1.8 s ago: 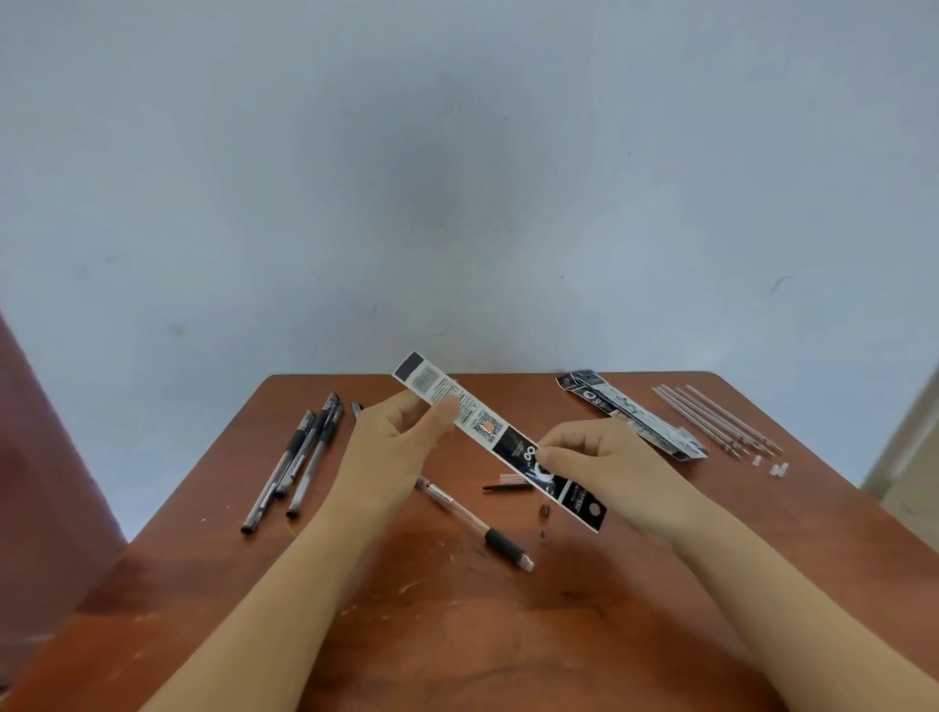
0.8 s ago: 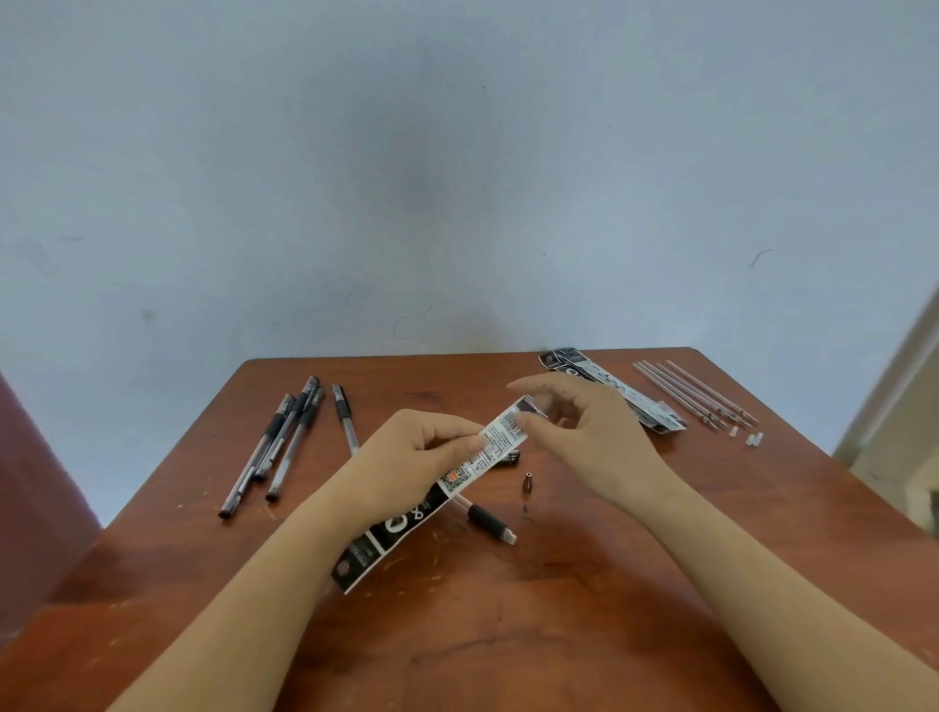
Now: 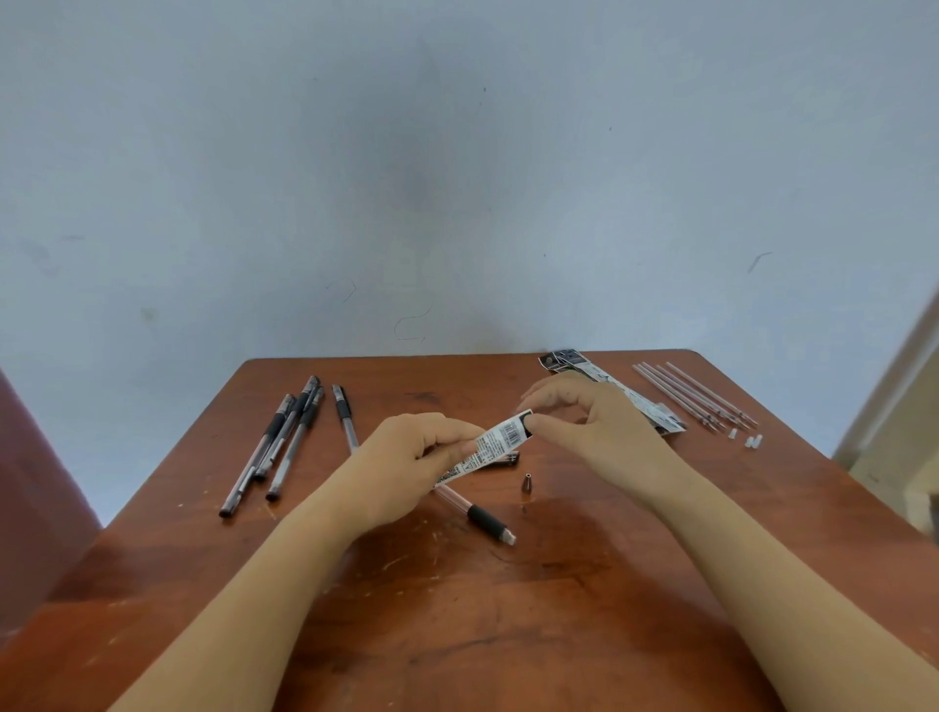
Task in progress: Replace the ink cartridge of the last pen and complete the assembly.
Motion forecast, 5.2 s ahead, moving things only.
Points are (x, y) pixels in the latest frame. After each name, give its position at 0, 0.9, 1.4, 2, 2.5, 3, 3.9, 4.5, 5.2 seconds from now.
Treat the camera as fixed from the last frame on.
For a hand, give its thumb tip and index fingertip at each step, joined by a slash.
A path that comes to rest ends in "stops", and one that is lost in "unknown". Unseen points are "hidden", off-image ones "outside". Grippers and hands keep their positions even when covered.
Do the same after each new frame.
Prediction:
black and white refill wrapper: (452, 467) (436, 438) (427, 407) (454, 417) (550, 372) (599, 411) stops
black ink refill: hidden hidden (669, 401) (624, 501) (686, 465) (622, 448) (494, 414) (447, 405) (457, 414)
tiny white refill tip protector: hidden hidden hidden (563, 407) (641, 364) hidden hidden hidden hidden
left hand: (474, 433)/(501, 417) (458, 415)/(475, 412) (420, 402)/(435, 399) (474, 421)/(497, 413) (473, 427)/(486, 406) (466, 423)/(480, 411) (486, 422)/(484, 452) (437, 410)/(448, 434) (445, 421)/(454, 393)
right hand: (520, 419)/(511, 419) (513, 444)/(527, 437) (692, 321)/(692, 320) (527, 421)/(565, 448) (606, 386)/(598, 381) (665, 373)/(680, 411) (560, 372)/(561, 392) (693, 364)/(680, 364) (759, 419)/(738, 420)

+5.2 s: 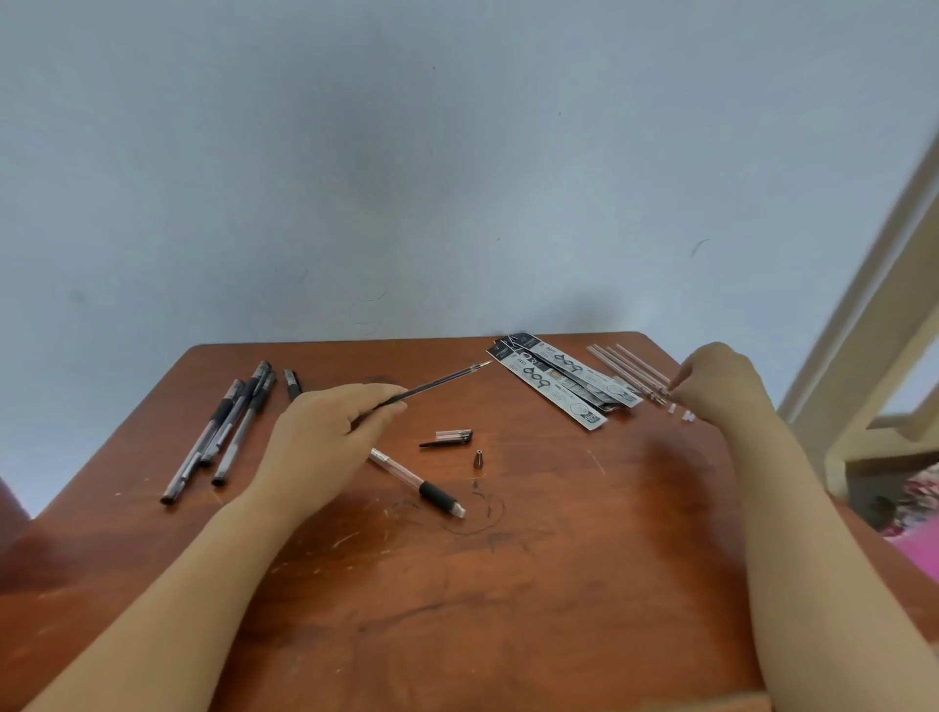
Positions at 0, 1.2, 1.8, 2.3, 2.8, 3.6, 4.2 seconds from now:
black ink refill: (408, 393) (431, 392) (456, 391) (512, 366) (540, 339) (518, 343) (507, 366)
clear pen barrel with black grip: (406, 476) (406, 476) (406, 476) (410, 481) (383, 393) stops
left hand: (396, 400)/(406, 372) (411, 402)/(424, 378) (435, 415)/(441, 391) (436, 483)/(455, 472) (409, 388)/(419, 375) (406, 388)/(422, 395) (405, 391)/(425, 402)
right hand: (695, 393)/(677, 395) (517, 354)/(506, 348) (486, 373)/(481, 372) (542, 328)/(542, 338) (578, 303)/(570, 313) (563, 310)/(554, 318) (538, 331)/(529, 338)

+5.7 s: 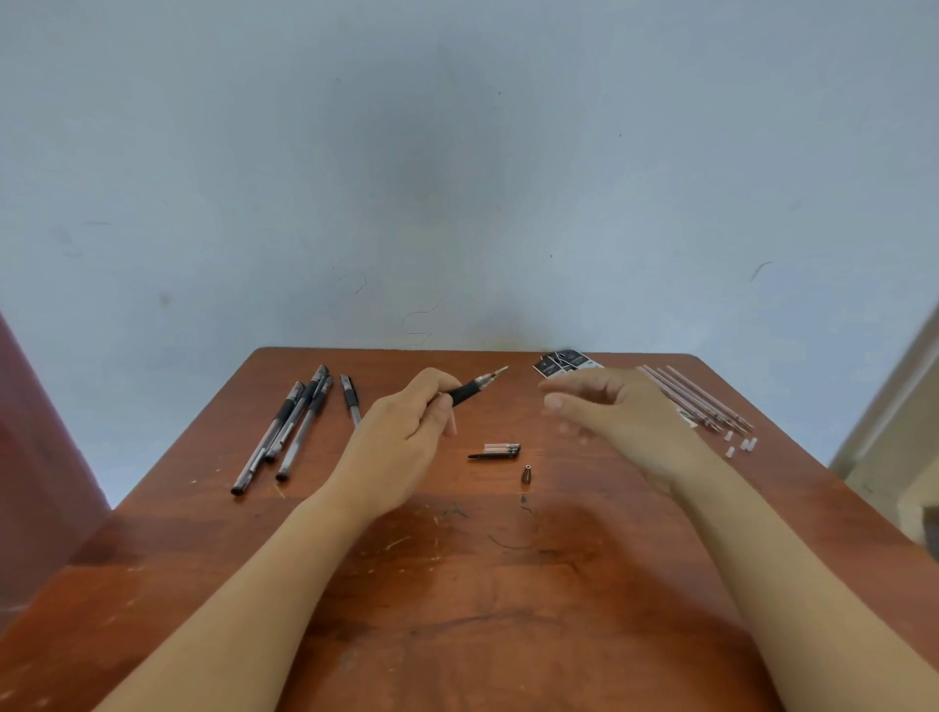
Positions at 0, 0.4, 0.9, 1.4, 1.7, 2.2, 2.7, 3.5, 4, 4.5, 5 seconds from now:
black ink refill: (496, 373) (501, 378) (515, 396) hidden hidden hidden hidden hidden hidden hidden hidden
clear pen barrel with black grip: (442, 402) (444, 405) (459, 416) (471, 427) (474, 426) (474, 427) (472, 432) (470, 435) (438, 404) (430, 419) (436, 422)
metal pen tip cone: (527, 476) (523, 475) (538, 394) (517, 416) (519, 417) (515, 420) (513, 425) (504, 401) (499, 387) (492, 411) hidden
clear pen cap with black clip: (497, 452) (497, 452) (497, 452) (497, 452) (497, 452) (497, 452) (497, 452) (497, 452) (497, 452) (502, 454) (511, 419)
left hand: (449, 392)/(468, 407) (451, 398)/(468, 412) (464, 408)/(478, 418) (478, 421)/(494, 430) (484, 421)/(497, 424) (484, 422)/(499, 424) (482, 423)/(495, 428) (485, 426)/(501, 418) (456, 395)/(469, 382) (451, 405)/(460, 389) (453, 413)/(464, 396)
right hand: (539, 399)/(536, 389) (517, 469)/(509, 463) (530, 398)/(526, 386) (510, 414)/(506, 410) (511, 397)/(522, 438) (507, 405)/(515, 438) (510, 415)/(514, 433) (510, 420)/(518, 436) (538, 377)/(534, 401) (505, 446)/(505, 441) (524, 414)/(510, 406)

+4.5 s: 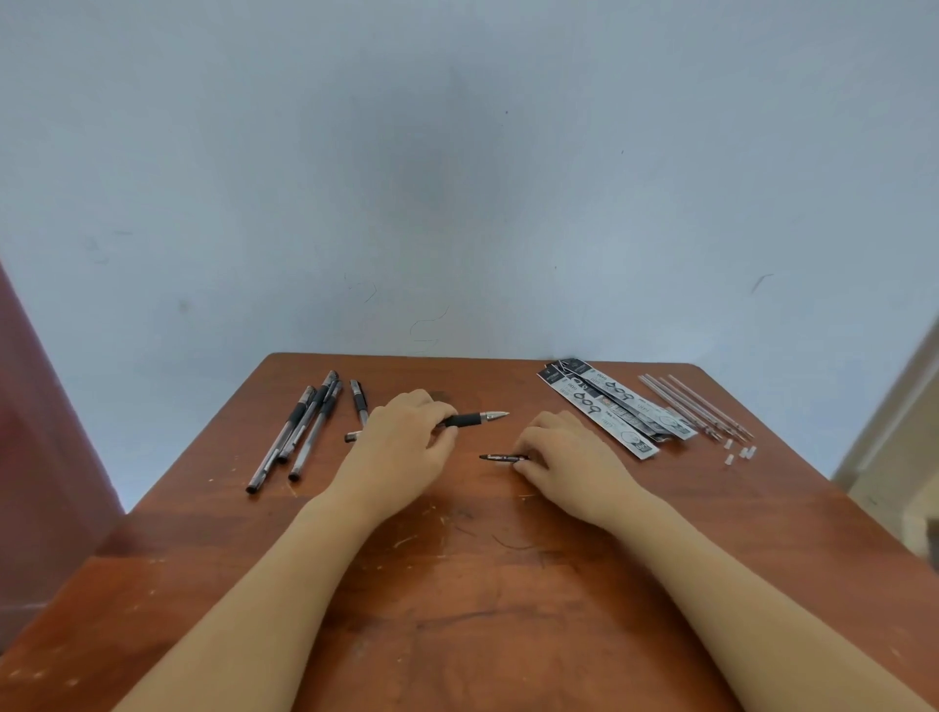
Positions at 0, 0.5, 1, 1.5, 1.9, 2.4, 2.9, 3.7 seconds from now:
clear pen barrel with black grip: (437, 423) (443, 426) (450, 442) (462, 447) (452, 403) (384, 393) (370, 405) (363, 405)
clear pen cap with black clip: (506, 458) (516, 423) (500, 442) (506, 443) (495, 368) (393, 366) (376, 389) (369, 389)
capped black gel pen: (362, 410) (362, 410) (362, 410) (362, 410) (362, 410) (362, 410) (335, 404) (324, 430)
left hand: (458, 410)/(467, 395) (460, 418)/(470, 401) (466, 436)/(483, 419) (475, 440)/(488, 427) (462, 396)/(470, 367) (395, 426)/(404, 385) (374, 437)/(375, 440) (406, 434)/(404, 429)
right hand: (510, 451)/(509, 446) (529, 419)/(515, 412) (512, 441)/(498, 437) (514, 438)/(501, 438) (531, 396)/(523, 369) (476, 473)/(485, 432) stops

